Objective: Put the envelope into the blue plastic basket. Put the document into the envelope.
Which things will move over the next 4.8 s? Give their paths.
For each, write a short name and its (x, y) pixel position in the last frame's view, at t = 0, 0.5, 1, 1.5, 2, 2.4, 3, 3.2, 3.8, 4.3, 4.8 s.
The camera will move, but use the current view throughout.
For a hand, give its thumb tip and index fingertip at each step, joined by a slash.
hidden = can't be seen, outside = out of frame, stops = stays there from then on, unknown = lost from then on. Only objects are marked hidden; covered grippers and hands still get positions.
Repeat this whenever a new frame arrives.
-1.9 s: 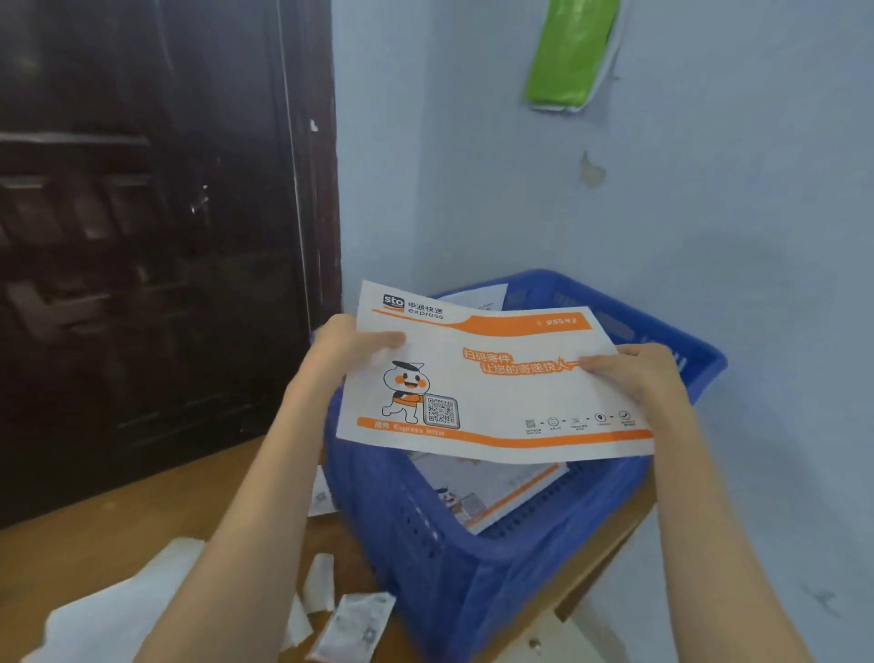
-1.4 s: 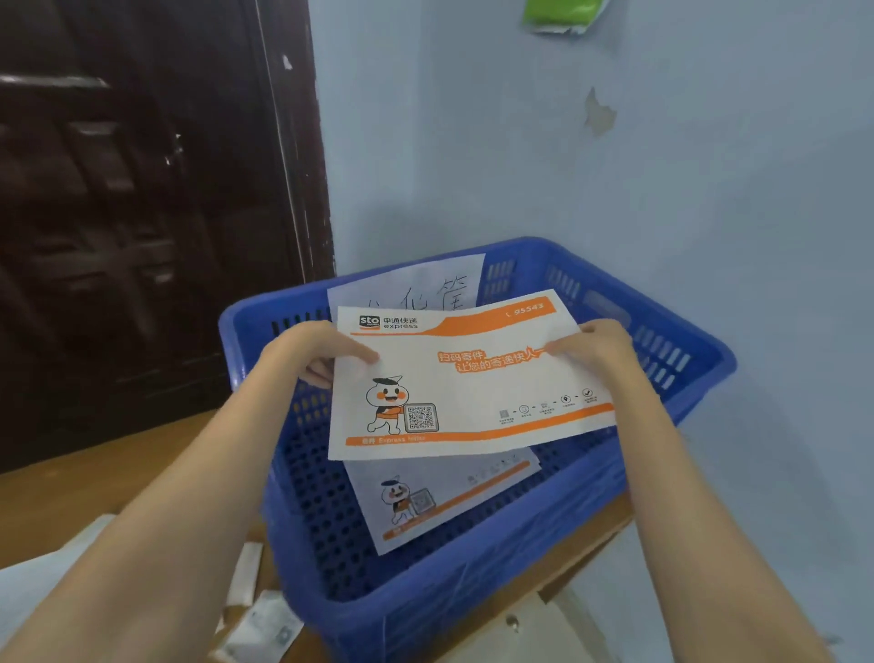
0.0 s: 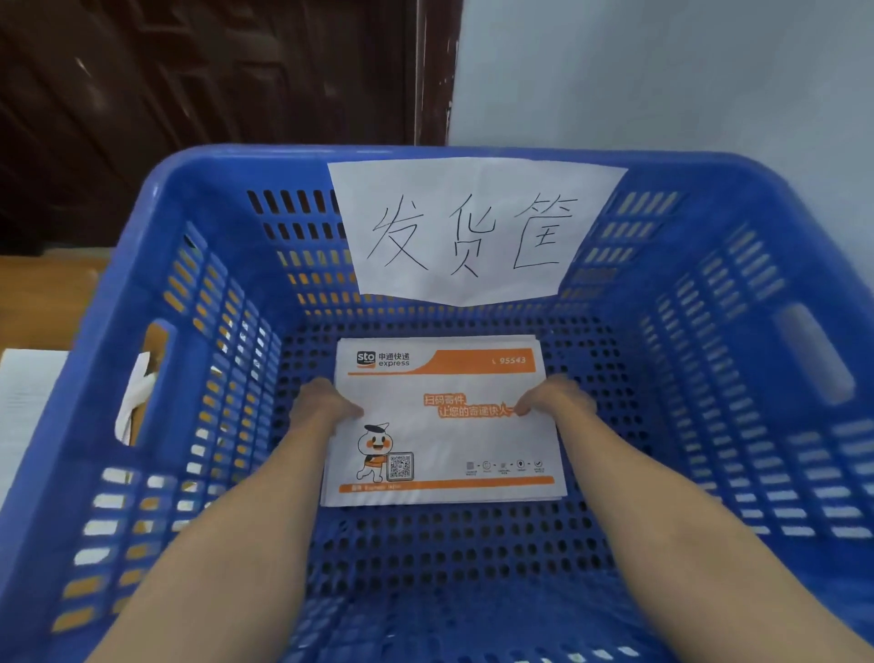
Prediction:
white and orange STO express envelope: (442, 418) (441, 422) (422, 404) (422, 404) hidden hidden hidden hidden hidden hidden hidden
left hand: (364, 416)/(337, 409) (376, 384)/(334, 394) (373, 274)/(350, 298) outside outside outside outside outside outside outside outside
right hand: (517, 418)/(543, 404) (509, 383)/(537, 367) (476, 287)/(507, 305) outside outside outside outside outside outside outside outside

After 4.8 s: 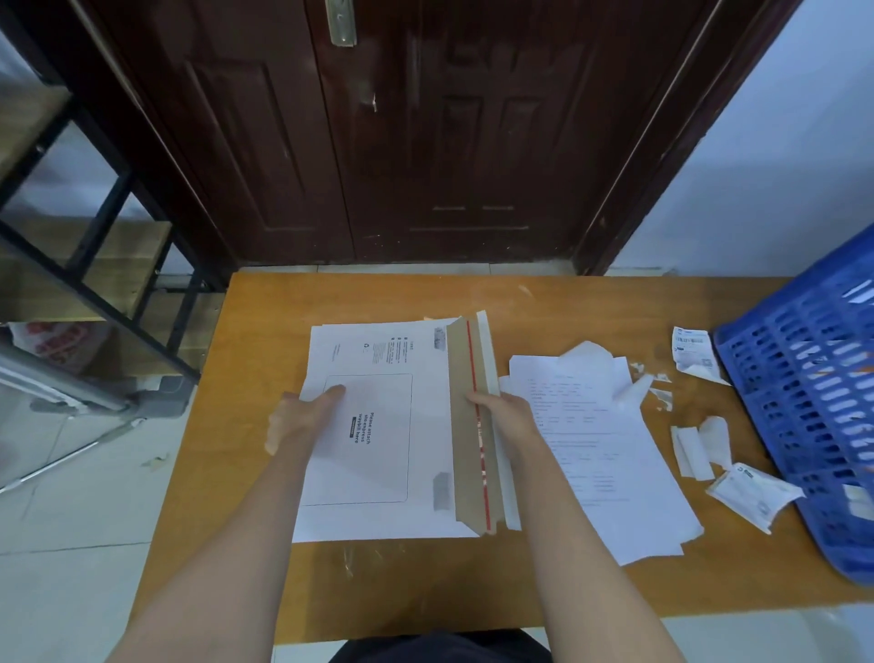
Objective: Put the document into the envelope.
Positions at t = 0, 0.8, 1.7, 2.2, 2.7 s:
white cardboard envelope with brown flap: (399, 427) (436, 429) (439, 432) (416, 427) (413, 434)
left hand: (338, 388)/(300, 401) (482, 412)/(444, 342) (478, 407)/(457, 345) (454, 386)/(472, 379) (444, 374)/(466, 347)
right hand: (469, 396)/(468, 396) (497, 386)/(489, 383) (503, 394)/(493, 382) (464, 373)/(460, 372) unknown

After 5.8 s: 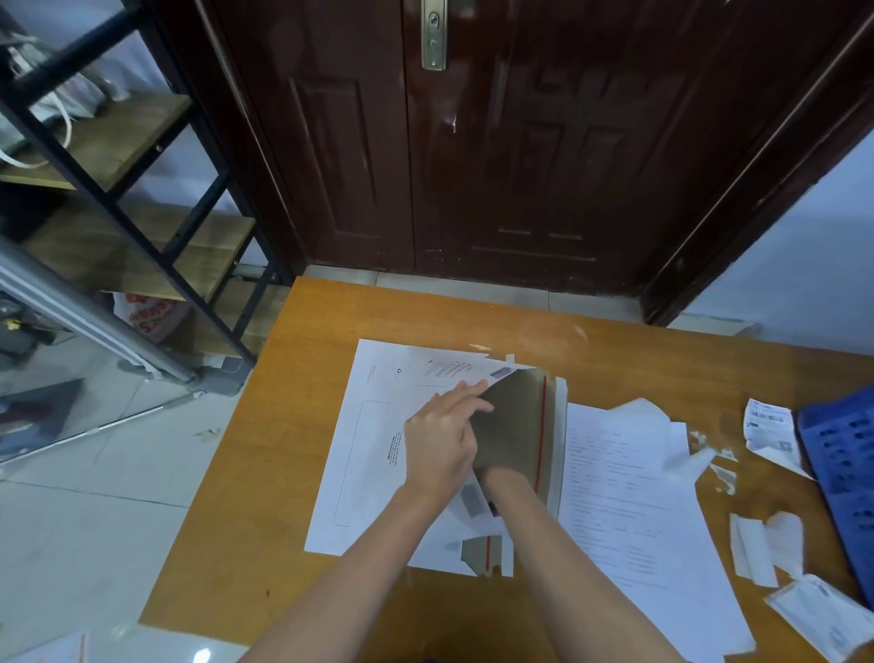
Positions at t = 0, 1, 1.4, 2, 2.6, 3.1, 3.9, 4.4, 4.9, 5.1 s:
white cardboard envelope with brown flap: (440, 454) (437, 448) (442, 474) (425, 460) (430, 461) (456, 467) (490, 481) (495, 469) (536, 478) (537, 475)
printed paper document: (631, 526) (631, 526) (631, 526) (631, 526) (631, 526) (631, 526) (631, 527) (643, 523) (701, 512) (747, 518)
left hand: (453, 415)/(486, 408) (459, 412)/(489, 402) (480, 448)/(507, 436) (458, 428)/(480, 421) (455, 429)/(478, 402) (487, 448)/(509, 423) (520, 457)/(536, 434) (524, 443)/(537, 420) (570, 451)/(584, 425) (577, 451)/(590, 426)
right hand: (461, 478)/(464, 484) (508, 392)/(516, 403) unknown

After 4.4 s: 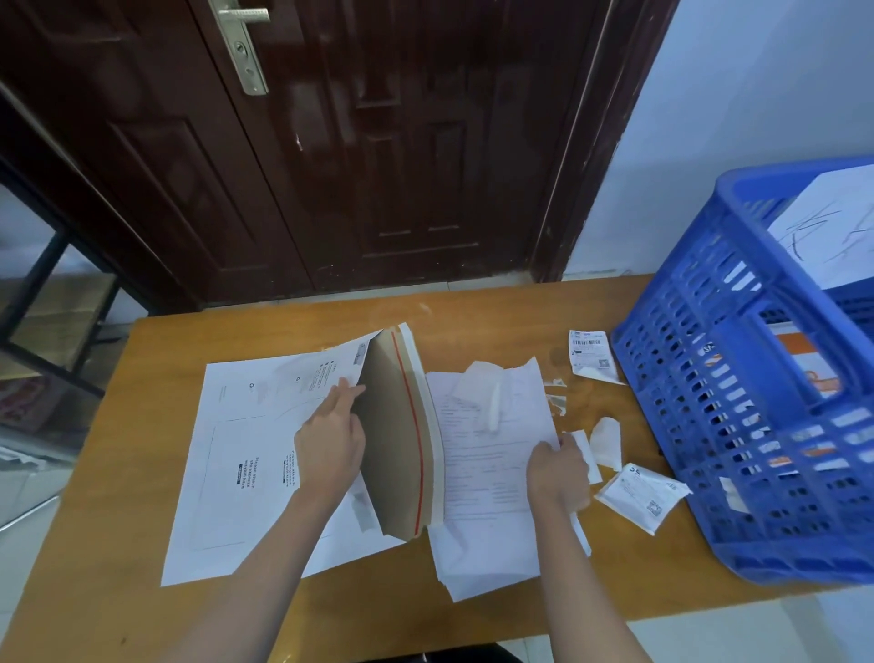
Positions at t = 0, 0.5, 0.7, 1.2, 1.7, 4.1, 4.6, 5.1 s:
white cardboard envelope with brown flap: (325, 448) (363, 446) (365, 443) (345, 435) (339, 441) (341, 454) (336, 460) (332, 466)
printed paper document: (492, 462) (519, 436) (552, 430) (539, 413) (460, 415) hidden hidden (400, 503)
left hand: (350, 417)/(360, 394) (391, 414)/(401, 387) (399, 412)/(408, 387) (372, 399)/(378, 364) (372, 399)/(381, 362) (389, 469)/(397, 412) unknown
right hand: (558, 451)/(560, 441) (579, 421)/(576, 407) (613, 425)/(607, 417) (620, 424)/(614, 413) (534, 386)/(524, 376) unknown

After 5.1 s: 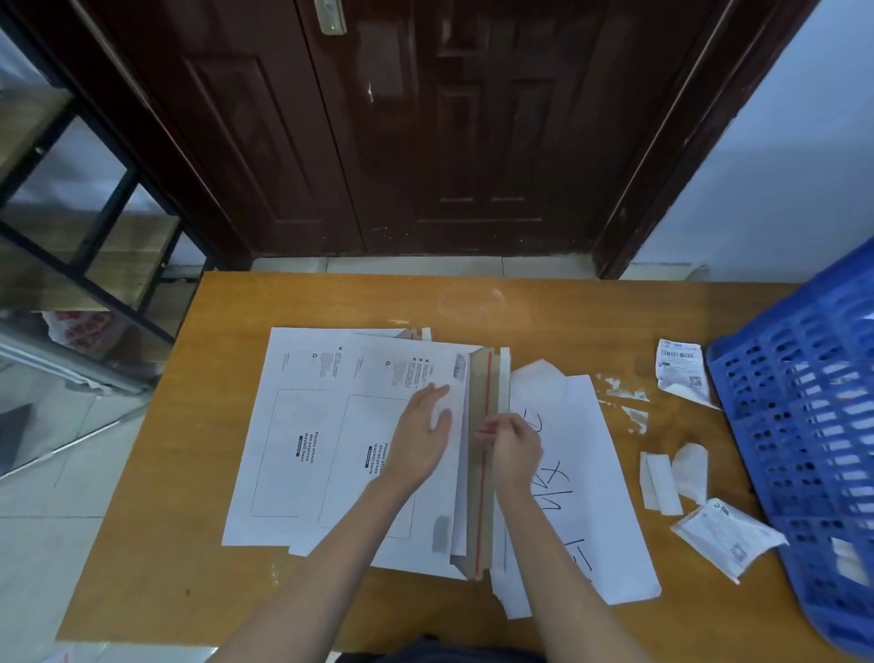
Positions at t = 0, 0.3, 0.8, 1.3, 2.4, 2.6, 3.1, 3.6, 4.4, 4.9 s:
white cardboard envelope with brown flap: (399, 458) (402, 454) (433, 464) (431, 469) (439, 476) (437, 477) (438, 478) (433, 478) (454, 472) (458, 483)
left hand: (446, 407)/(449, 382) (406, 441)/(385, 413) (401, 397)/(346, 366) (369, 426)/(356, 423) (389, 442)/(382, 418) (390, 442)/(377, 415) (391, 433)/(373, 415) (370, 428)/(314, 418) (373, 432)/(369, 419) (362, 427)/(369, 415)
right hand: (506, 430)/(489, 428) (500, 444)/(504, 438) (503, 376)/(482, 360) (528, 376)/(524, 362) (484, 408)/(479, 393) (482, 405)/(490, 406) (478, 409)/(488, 417) (502, 425)/(552, 412) (427, 394)/(412, 337) (423, 451)/(400, 407)

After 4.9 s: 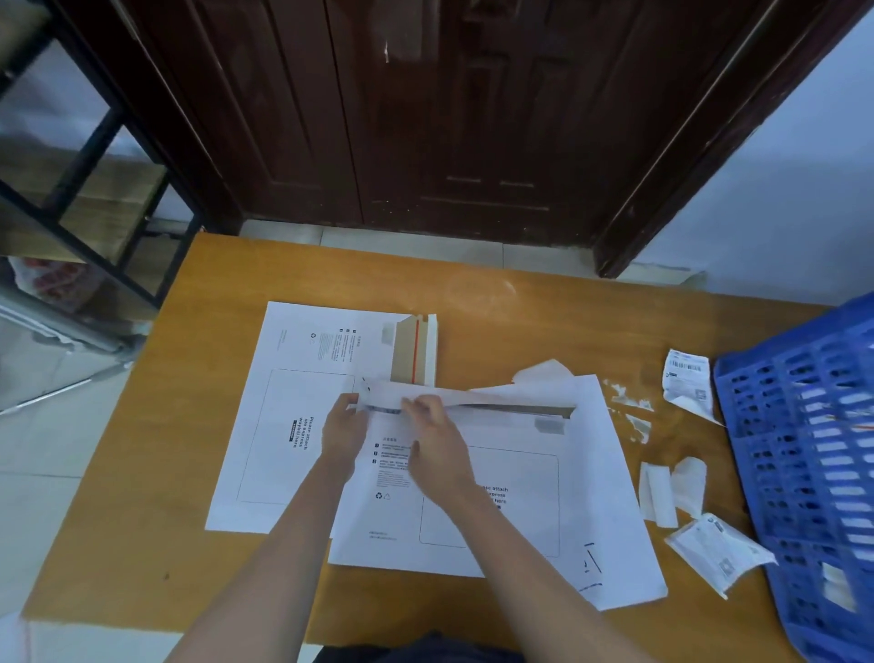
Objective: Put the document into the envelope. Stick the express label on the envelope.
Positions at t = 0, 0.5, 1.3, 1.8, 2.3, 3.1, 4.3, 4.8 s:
white cardboard envelope with brown flap: (457, 481) (463, 483) (462, 490) (455, 488) (457, 491) (464, 493) (471, 492) (471, 492)
white express label: (718, 552) (718, 552) (718, 552) (718, 552) (718, 552) (718, 552) (728, 538) (702, 521)
left hand: (361, 416)/(368, 404) (390, 408)/(378, 419) (390, 420)/(394, 412) (521, 499)/(520, 416) (516, 502)/(512, 419) (403, 419)/(372, 391) (682, 513)/(673, 505) (639, 477)/(640, 485)
right hand: (424, 446)/(403, 399) (418, 462)/(408, 406) (453, 447)/(451, 406) (542, 462)/(557, 414) (538, 451)/(551, 423) (522, 445)/(546, 420) (672, 552)/(682, 525) (647, 481)/(646, 486)

